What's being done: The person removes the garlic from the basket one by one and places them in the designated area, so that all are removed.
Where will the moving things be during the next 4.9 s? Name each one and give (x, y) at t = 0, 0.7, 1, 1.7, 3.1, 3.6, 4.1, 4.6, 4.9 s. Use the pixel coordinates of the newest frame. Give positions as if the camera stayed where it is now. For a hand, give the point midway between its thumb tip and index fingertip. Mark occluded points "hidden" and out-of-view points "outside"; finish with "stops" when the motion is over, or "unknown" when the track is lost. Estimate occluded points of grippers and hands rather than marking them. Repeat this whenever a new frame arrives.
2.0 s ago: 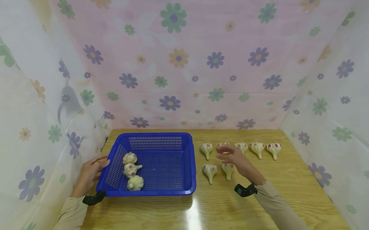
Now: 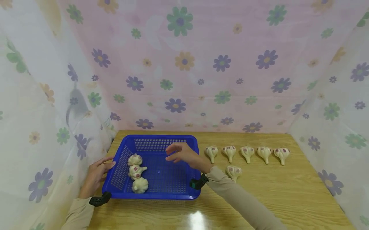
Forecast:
white garlic bulb with purple marks: (136, 172) (136, 172) (136, 172) (133, 172) (147, 167) (154, 163) (160, 163) (165, 162) (169, 160)
right hand: (169, 156) (153, 163) (145, 167) (135, 174) (147, 167) (153, 164) (159, 164) (164, 163) (168, 161)

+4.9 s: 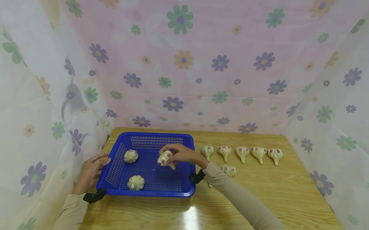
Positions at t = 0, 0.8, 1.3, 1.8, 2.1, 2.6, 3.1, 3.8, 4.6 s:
white garlic bulb with purple marks: (165, 158) (172, 156) (177, 155) (184, 153) (188, 151) (194, 152) (198, 153) (207, 155) (225, 157)
right hand: (165, 159) (172, 156) (176, 155) (184, 152) (188, 150) (195, 151) (200, 152) (210, 154) (227, 154)

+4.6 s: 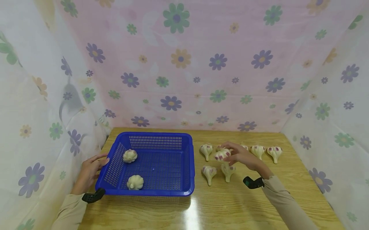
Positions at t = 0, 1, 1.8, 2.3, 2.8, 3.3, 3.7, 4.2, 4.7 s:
white garlic bulb with purple marks: (223, 155) (241, 163) (246, 170) stops
right hand: (226, 152) (245, 158) (249, 165) (250, 167) (249, 167) (250, 166) (253, 164) (245, 147) (218, 143)

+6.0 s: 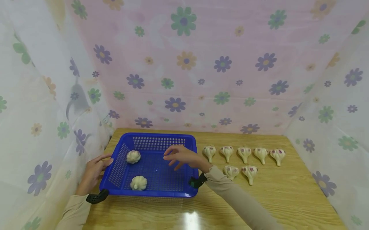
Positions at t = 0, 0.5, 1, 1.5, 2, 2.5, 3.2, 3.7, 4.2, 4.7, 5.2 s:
white garlic bulb with purple marks: (138, 183) (138, 183) (138, 183) (136, 183) (132, 184) (131, 182) (148, 171) (160, 165) (171, 160) (182, 157) (191, 156)
right hand: (167, 158) (153, 168) (143, 178) (137, 180) (132, 180) (131, 178) (148, 167) (161, 161) (172, 156) (184, 152) (194, 150)

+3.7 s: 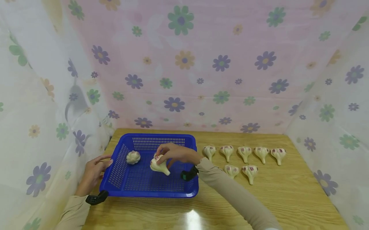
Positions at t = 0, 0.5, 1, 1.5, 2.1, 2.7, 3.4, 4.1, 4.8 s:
white garlic bulb with purple marks: (159, 165) (170, 160) (181, 157) (190, 156) (199, 155) (205, 153) (215, 152) (226, 150) (235, 151)
right hand: (160, 161) (171, 156) (183, 152) (193, 150) (200, 148) (207, 147) (220, 146) (231, 143) (239, 144)

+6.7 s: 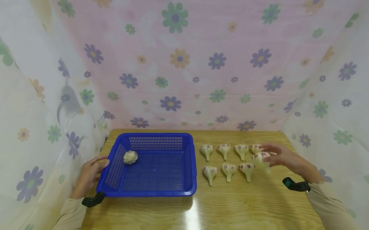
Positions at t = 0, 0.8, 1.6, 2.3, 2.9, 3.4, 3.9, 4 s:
white garlic bulb with purple marks: (262, 160) (267, 167) (267, 169) stops
right hand: (266, 153) (274, 161) (273, 166) (273, 164) (269, 155) (254, 147) (237, 146) (233, 146)

